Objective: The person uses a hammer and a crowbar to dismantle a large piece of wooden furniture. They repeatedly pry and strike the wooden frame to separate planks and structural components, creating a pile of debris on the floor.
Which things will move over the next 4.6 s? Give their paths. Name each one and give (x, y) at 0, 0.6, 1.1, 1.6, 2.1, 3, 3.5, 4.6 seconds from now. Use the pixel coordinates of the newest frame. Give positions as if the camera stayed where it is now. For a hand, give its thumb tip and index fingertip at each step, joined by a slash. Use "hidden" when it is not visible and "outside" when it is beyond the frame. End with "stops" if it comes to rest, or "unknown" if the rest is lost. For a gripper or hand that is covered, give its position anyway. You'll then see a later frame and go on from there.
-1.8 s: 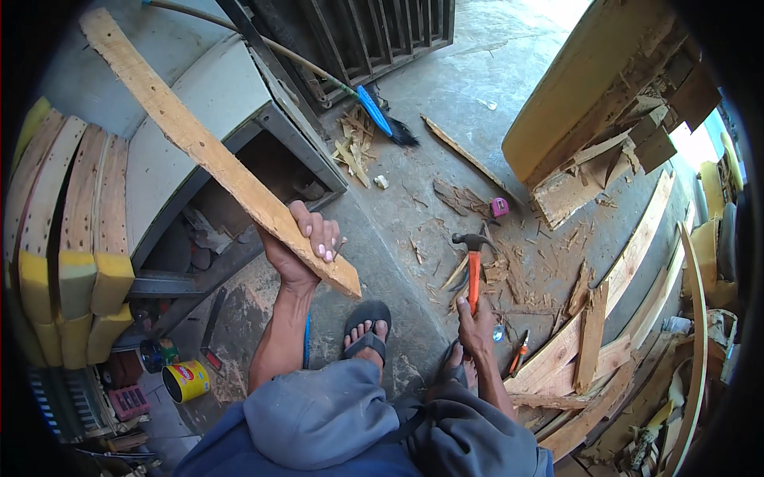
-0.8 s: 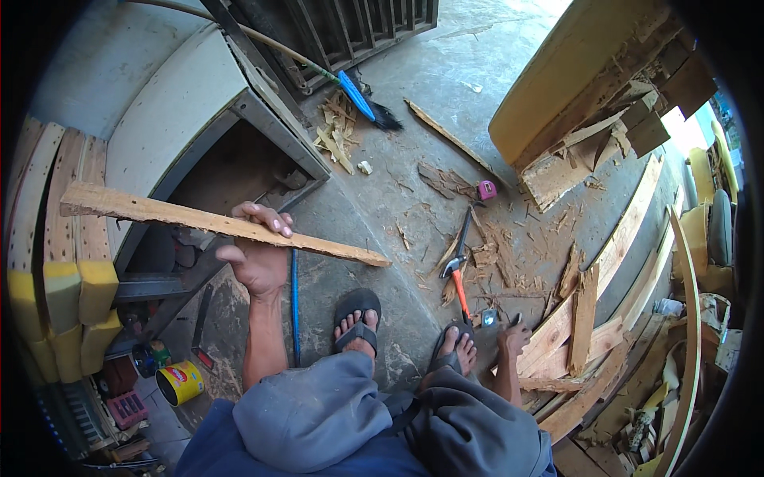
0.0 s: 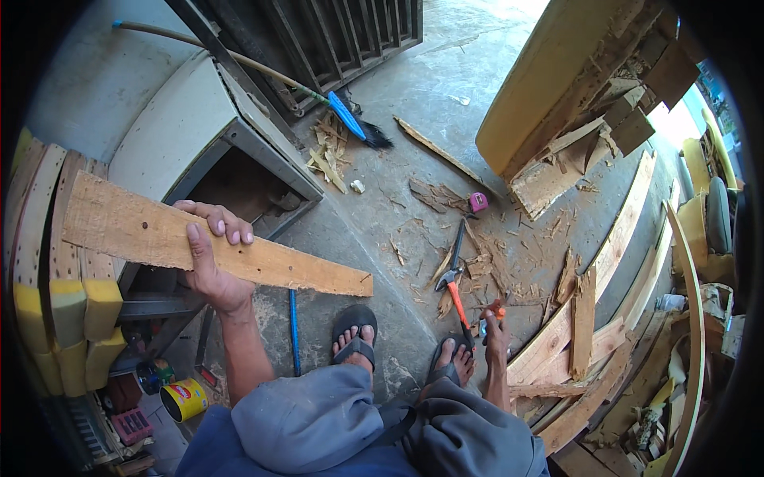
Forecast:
narrow wooden slat with nail holes: (215, 244) (224, 238) (222, 243) (218, 240) (283, 113) (249, 193) (239, 299) (470, 274)
orange-handled pliers: (497, 310) (390, 297) (383, 290) (385, 292) (387, 290) (384, 295) (385, 298) (496, 356)
left hand: (193, 222)/(197, 196) (262, 216)/(249, 193) (301, 257)/(261, 202) (293, 249)/(260, 200) (371, 208)/(345, 163) (343, 228)/(311, 188) (282, 303)/(228, 261) (349, 244)/(350, 180)
right hand: (490, 316)/(490, 314) (390, 319)/(394, 308) (381, 313)/(393, 309) (379, 313)/(386, 305) (383, 313)/(387, 299) (384, 317)/(388, 302) (385, 328)/(378, 314) (459, 345)/(465, 328)

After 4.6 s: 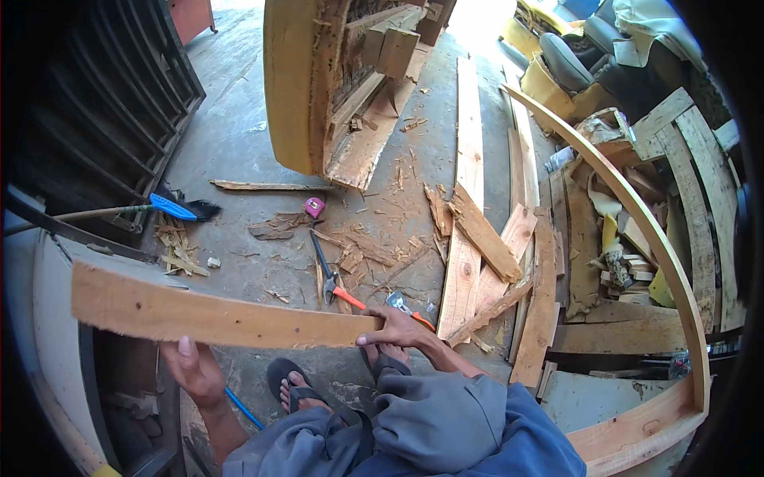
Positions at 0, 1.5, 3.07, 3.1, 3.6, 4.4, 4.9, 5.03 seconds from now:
narrow wooden slat with nail holes: (227, 320) (512, 289) (545, 265) (545, 265) (545, 265) (546, 258) (529, 263) (529, 263)
bundle of rotten wooden planks: (537, 304) (537, 304) (545, 265) (536, 273) (450, 243) (382, 250) (380, 252) (372, 255)
short broken wooden board: (485, 235) (485, 235) (485, 235) (485, 235) (485, 235) (485, 235) (464, 246) (429, 248)
left hand: (179, 343)/(159, 293) (277, 348)/(277, 332) (249, 288)/(248, 277) (254, 290)/(252, 280) (407, 278)/(410, 280) (349, 297)/(350, 297) (346, 304)/(342, 301) (345, 304)/(343, 303)
right hand: (360, 342)/(361, 322) (510, 341)/(512, 330) (505, 296)/(518, 282) (505, 299)/(517, 286) (415, 298)/(440, 282) (499, 296)/(524, 292) (471, 244)/(477, 243) (454, 248)/(465, 246)

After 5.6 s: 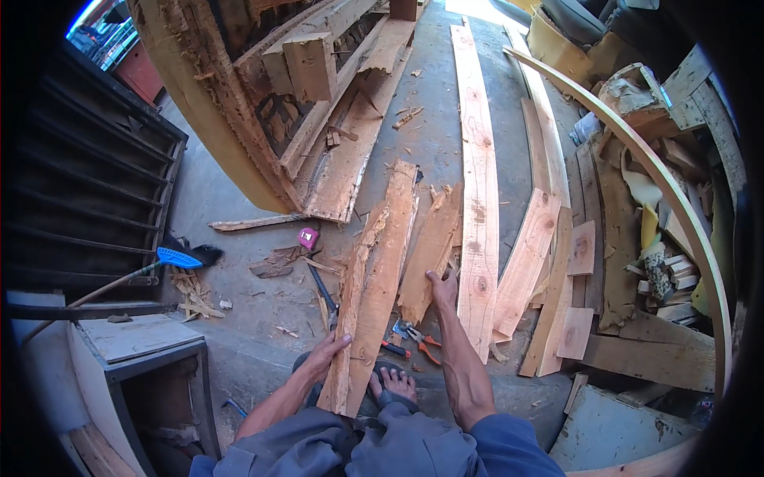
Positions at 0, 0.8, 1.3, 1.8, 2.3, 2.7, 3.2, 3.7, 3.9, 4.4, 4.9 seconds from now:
bundle of rotten wooden planks: (371, 286) (373, 286) (368, 289) (377, 287) (375, 286) (370, 286) (341, 293) (329, 307) (319, 304) (275, 344) (246, 358)
short broken wooden board: (430, 253) (374, 313) (362, 330) (369, 319) hidden hidden hidden hidden hidden hidden hidden
splintered wood scraps: (444, 220) (444, 220) (444, 220) (442, 214) (442, 209) (437, 230) (428, 246) (372, 301) (331, 315) (270, 366) (232, 388)
left hand: (346, 338)/(351, 332) (339, 336)/(339, 326) (369, 338)/(345, 317) (377, 343)/(353, 318) (374, 342)/(352, 319) (368, 339)/(349, 318) (329, 336)/(324, 318) (311, 343)/(313, 324) (308, 344)/(311, 321) (262, 396)/(267, 370) (225, 430)/(234, 398)
right hand: (427, 274)/(441, 274) (384, 326)/(388, 322) (403, 326)/(408, 328) (444, 235)/(451, 219) (452, 233)/(457, 220) (445, 228)/(452, 218) (438, 251)/(433, 235) (393, 295)/(393, 270) (347, 293)/(350, 272) (292, 343)/(303, 306) (328, 320)/(333, 314)

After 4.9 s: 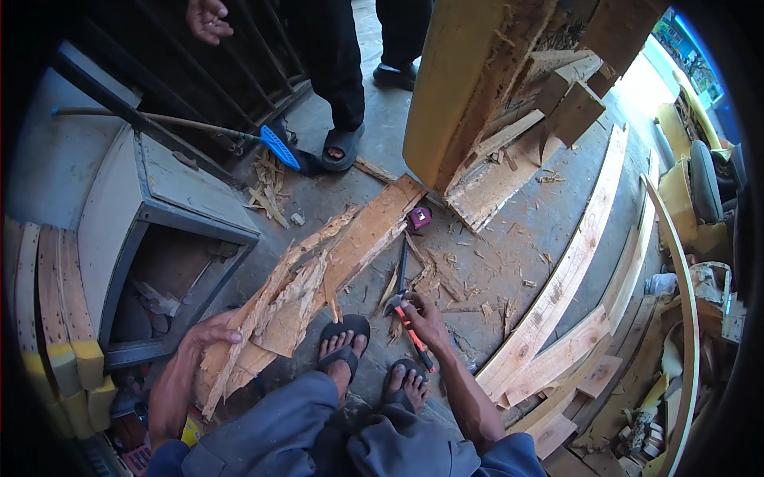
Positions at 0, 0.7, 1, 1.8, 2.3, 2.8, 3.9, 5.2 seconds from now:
orange-handled claw hammer: (408, 327) (408, 327) (408, 327) (407, 327) (525, 408) (521, 436) stops
bundle of rotten wooden planks: (304, 286) (248, 264) (258, 250) (213, 82) hidden hidden hidden hidden
splintered wood scraps: (290, 312) (242, 276) (254, 261) hidden hidden hidden hidden hidden
long pale wooden plank: (577, 260) (577, 260) (577, 260) (577, 260) (577, 260) (574, 271) (607, 296) (607, 296)
left hand: (236, 342)/(258, 313) (198, 329)/(223, 295) (199, 310)/(230, 280) (148, 242)/(153, 228) (287, 400)/(314, 348) (353, 423)/(387, 378) (380, 413)/(398, 378) (386, 388)/(398, 357)
right hand: (404, 302)/(405, 299) (509, 274)/(512, 295) (426, 346)/(429, 354) (408, 342)/(414, 339) (489, 413)/(496, 414) (478, 384)/(492, 398) (417, 348)/(431, 337) (423, 352)/(432, 346)

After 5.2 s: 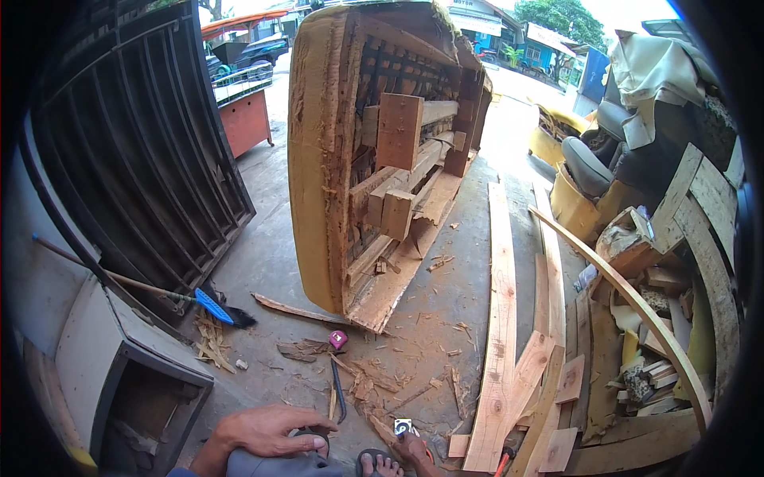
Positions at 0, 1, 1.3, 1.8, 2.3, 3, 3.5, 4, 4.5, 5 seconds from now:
orange-handled claw hammer: (504, 463) (504, 463) (504, 463) (504, 463) (501, 463) (496, 463) (458, 385) (553, 111) (456, 82) (452, 7)
left hand: (323, 444)/(333, 427) (318, 443)/(329, 426) (312, 458)/(325, 438) (310, 447)/(321, 431) (324, 438)/(333, 424) (310, 453)/(324, 438) (325, 367)/(334, 348) (379, 16)/(380, 7) (377, 19)/(382, 14) (391, 17)/(384, 23)
right hand: (393, 445)/(400, 439) (392, 439)/(399, 435) (433, 446)/(438, 444) (490, 466)/(496, 467) (466, 447)/(470, 453) (471, 459)/(470, 465) (465, 415)/(461, 420) (546, 150)/(524, 147) (464, 104)/(447, 117) (433, 192)/(414, 206)

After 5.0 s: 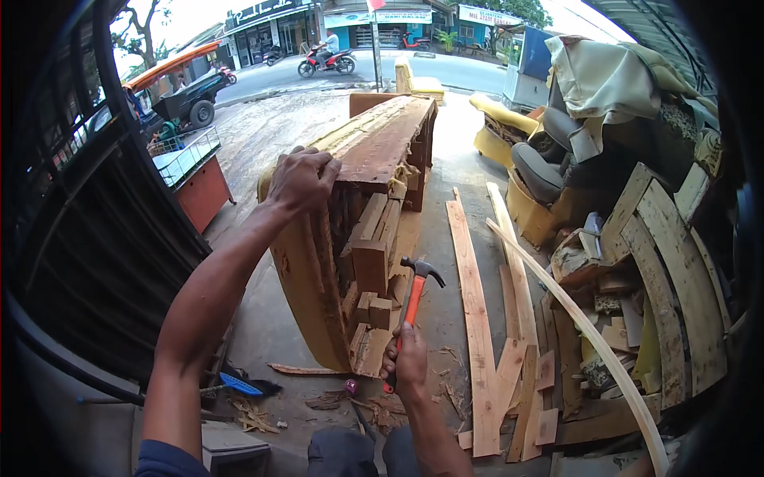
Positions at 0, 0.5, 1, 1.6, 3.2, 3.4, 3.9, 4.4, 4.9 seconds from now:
orange-handled claw hammer: (414, 301) (483, 242) (422, 209) (413, 217) (453, 246) (416, 229) (443, 253) (434, 227) (384, 221)
left hand: (341, 165)/(334, 162) (372, 155)/(368, 165) (335, 161)/(331, 163) (328, 158)/(324, 165) (318, 150)/(316, 168) (318, 154)/(317, 170) (320, 151)/(319, 167) (313, 158)/(312, 172) (315, 159)/(316, 170)
right hand: (405, 324)/(394, 334) (417, 358)/(403, 371) (389, 278)/(377, 280) (385, 280)/(370, 279) (400, 322)/(393, 318) (381, 291)/(366, 291) (390, 322)/(380, 316) (388, 289)/(376, 290) (361, 275)/(350, 278)

